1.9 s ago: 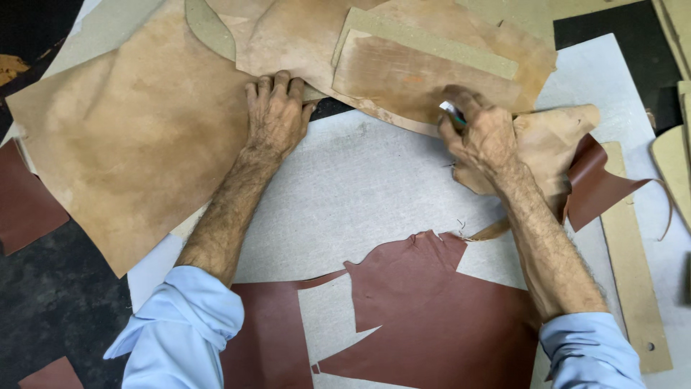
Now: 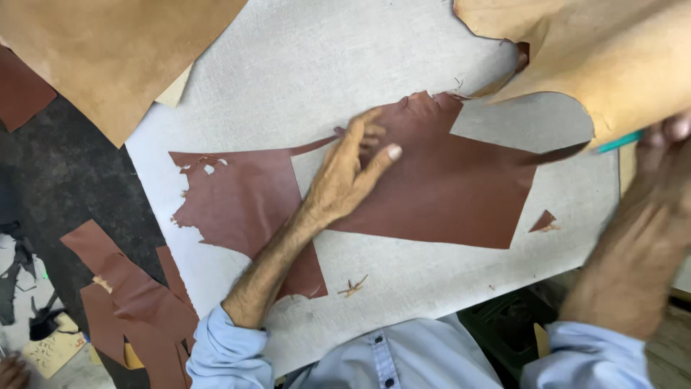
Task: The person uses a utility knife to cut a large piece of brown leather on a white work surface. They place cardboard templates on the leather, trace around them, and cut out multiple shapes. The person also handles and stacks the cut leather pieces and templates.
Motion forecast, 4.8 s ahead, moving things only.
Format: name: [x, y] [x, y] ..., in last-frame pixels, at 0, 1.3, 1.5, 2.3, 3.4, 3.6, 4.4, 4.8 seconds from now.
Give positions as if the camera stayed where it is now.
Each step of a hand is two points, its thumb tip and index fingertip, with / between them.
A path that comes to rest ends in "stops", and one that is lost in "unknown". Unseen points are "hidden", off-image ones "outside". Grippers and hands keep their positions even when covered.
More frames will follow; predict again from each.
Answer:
teal utility knife: [620, 142] [532, 177] [558, 178] [451, 198] [286, 188] [283, 192] [295, 198] [252, 204]
tan leather panel with curved edge: [615, 76] [460, 179] [473, 185] [398, 255] [220, 172] [217, 172] [198, 177] [197, 181]
brown leather panel with curved edge: [443, 194] [443, 194] [416, 172] hidden [184, 122] [185, 122] [176, 126] [149, 129]
small brown leather rectangle: [22, 89] hidden hidden hidden [46, 70] [79, 91] [208, 174] [185, 183]
left hand: [391, 154]/[376, 115] [379, 211]/[371, 195] [399, 241]/[393, 213] [335, 312]/[333, 297] [21, 75]/outside unknown
right hand: outside [503, 188]/[523, 187] [519, 178]/[531, 170] [420, 219]/[432, 166] [258, 192]/[270, 188] [255, 195]/[266, 190] [255, 185]/[264, 188] [209, 199]/[208, 189]

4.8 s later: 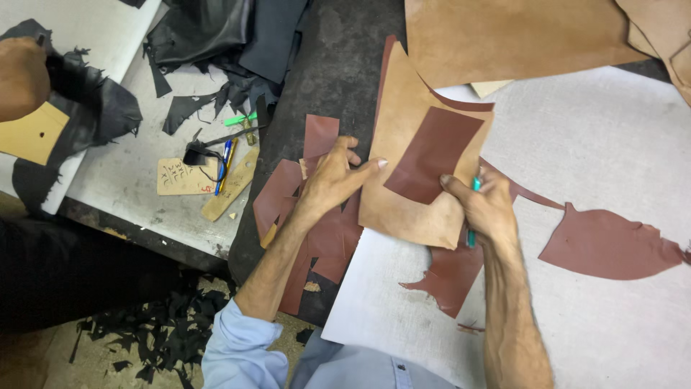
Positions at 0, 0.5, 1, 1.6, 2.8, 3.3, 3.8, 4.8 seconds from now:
teal utility knife: [473, 211] [481, 183] [430, 77] [466, 356] outside outside [660, 369] outside
tan leather panel with curved edge: [421, 157] [393, 203] [353, 41] [348, 93] stops
small brown leather rectangle: [434, 155] [393, 182] [373, 9] [359, 66] [359, 66] [359, 66] [359, 66] hidden
ragged brown leather scrap with holes: [459, 265] [459, 265] [459, 265] [456, 217] outside outside [568, 341] [558, 325]
left hand: [379, 167]/[350, 146] [324, 191]/[349, 170] [327, 40]/[320, 18] [346, 190]/[342, 168] outside/[654, 380] [563, 367]/[565, 351] [515, 304]/[532, 269] outside/[613, 317]
right hand: [443, 180]/[442, 172] [433, 172]/[438, 157] [401, 42]/[411, 39] [448, 325]/[446, 313] outside [681, 387]/outside [639, 350]/[661, 351] outside

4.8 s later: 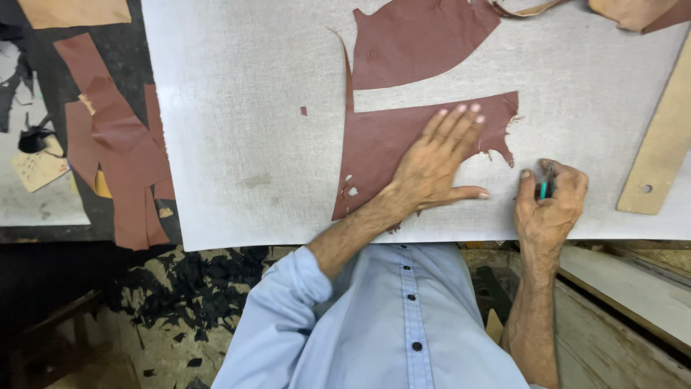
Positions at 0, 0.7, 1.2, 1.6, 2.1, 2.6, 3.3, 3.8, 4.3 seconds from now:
teal utility knife: [545, 187] [513, 255] [541, 256] [658, 263] outside outside outside outside [646, 329]
wide cardboard template with red mark: hidden outside outside outside outside outside [684, 167] stops
left hand: [484, 194]/[472, 114] [391, 246]/[366, 189] [373, 255]/[358, 242] [416, 252]/[394, 243] [487, 265]/[475, 250] [592, 263]/[598, 240] [553, 251]/[553, 232] [456, 192]/[414, 144] [430, 233]/[418, 189]
right hand: [528, 175]/[542, 168] [503, 238]/[517, 228] [533, 243]/[552, 233] [650, 245]/[674, 240] outside outside outside unknown

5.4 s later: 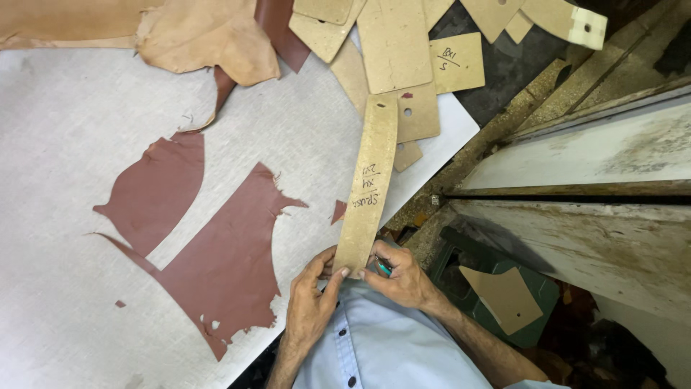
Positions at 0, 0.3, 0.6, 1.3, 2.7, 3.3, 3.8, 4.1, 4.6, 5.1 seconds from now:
teal utility knife: [383, 267] [421, 229] [409, 237] [433, 131] [439, 241] [421, 243] [421, 242] [420, 241] [419, 240] [410, 276]
narrow cardboard strip template: [368, 184] [382, 192] [366, 196] [329, 180] [332, 179] [331, 179] [332, 179] [332, 179] [327, 181] [284, 193]
longer cardboard strip template: [356, 81] [356, 81] [356, 81] [370, 102] [368, 144] [365, 146] [367, 147] [367, 147] [367, 146] [349, 160]
left hand: [346, 270]/[340, 247] [376, 266]/[375, 259] [369, 275]/[367, 271] [332, 254]/[340, 242] [342, 256]/[340, 238] [341, 256]/[341, 239] [342, 257]/[341, 239] [342, 257]/[341, 239] [336, 264]/[332, 241] [296, 276]/[289, 255]
right hand: [362, 275]/[357, 256] [397, 236]/[392, 216] [387, 242]/[382, 228] [430, 131]/[432, 115] [416, 229]/[414, 233] [397, 234]/[394, 233] [396, 234]/[393, 229] [396, 234]/[392, 228] [395, 234]/[390, 228] [387, 276]/[382, 258]

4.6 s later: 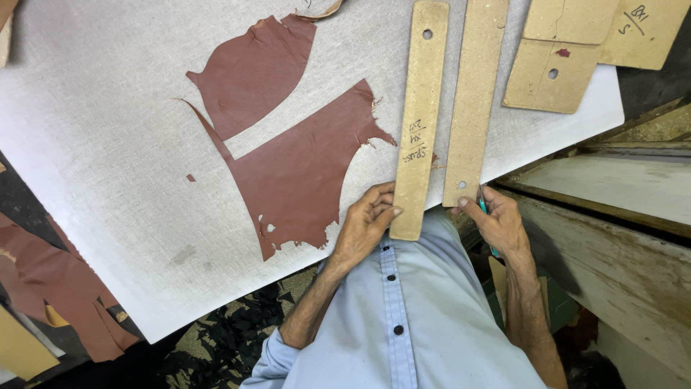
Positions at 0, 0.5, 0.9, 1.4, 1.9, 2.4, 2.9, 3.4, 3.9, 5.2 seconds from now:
teal utility knife: [486, 216] [471, 248] [438, 230] [431, 231] [432, 227] [584, 278] [677, 253] outside [675, 192] [670, 74]
narrow cardboard strip template: [419, 122] [367, 120] [371, 119] [370, 119] [370, 119] [382, 129] [438, 92] [424, 89] [417, 91] [425, 91]
longer cardboard strip template: [475, 97] [459, 106] [410, 105] [410, 105] [413, 105] [497, 165] [665, 124] [655, 81] [627, 97] outside
left hand: [398, 211]/[400, 187] [353, 209]/[351, 186] [357, 206]/[353, 184] [356, 207]/[352, 185] [355, 207]/[351, 185] [359, 213]/[359, 193] [417, 183]/[415, 164] [411, 179]/[403, 161] stops
right hand: [462, 201]/[458, 195] [446, 240]/[447, 221] [412, 227]/[427, 198] [412, 228]/[417, 216] [408, 226]/[409, 216] [565, 263]/[567, 250] [682, 221]/[677, 212] outside [675, 164]/[663, 156] [657, 46]/[657, 19]

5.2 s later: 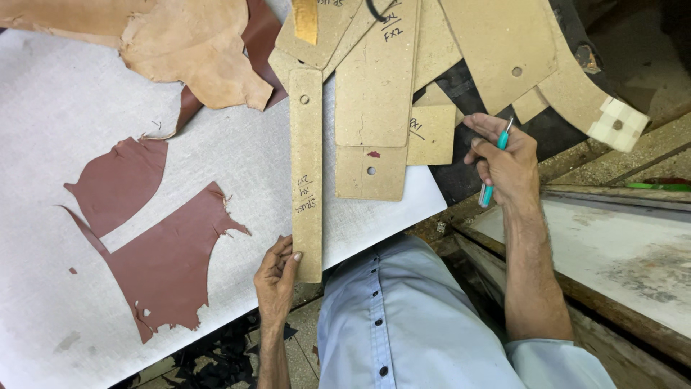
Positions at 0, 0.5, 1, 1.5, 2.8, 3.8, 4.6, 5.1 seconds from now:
teal utility knife: [496, 164] [465, 146] [449, 143] [457, 188] [383, 275] [263, 210] [292, 234] [295, 233]
narrow cardboard strip template: [307, 176] [307, 177] [310, 178] [308, 179] [312, 190] [196, 248] [188, 234] [183, 230]
small yellowish cardboard template: [430, 135] [424, 132] [415, 139] [396, 133] stops
left hand: [296, 257]/[290, 239] [298, 258]/[290, 240] [298, 257]/[292, 242] [299, 258]/[293, 241] [281, 325]/[278, 302] [114, 320]/[100, 309] [139, 282]/[124, 262] [135, 277]/[121, 258]
right hand: [480, 142]/[477, 118] [448, 124]/[444, 112] [423, 123]/[421, 115] [431, 178]/[436, 155] [357, 264]/[359, 248] [256, 220]/[256, 208] [284, 237]/[281, 217] [290, 235]/[284, 212]

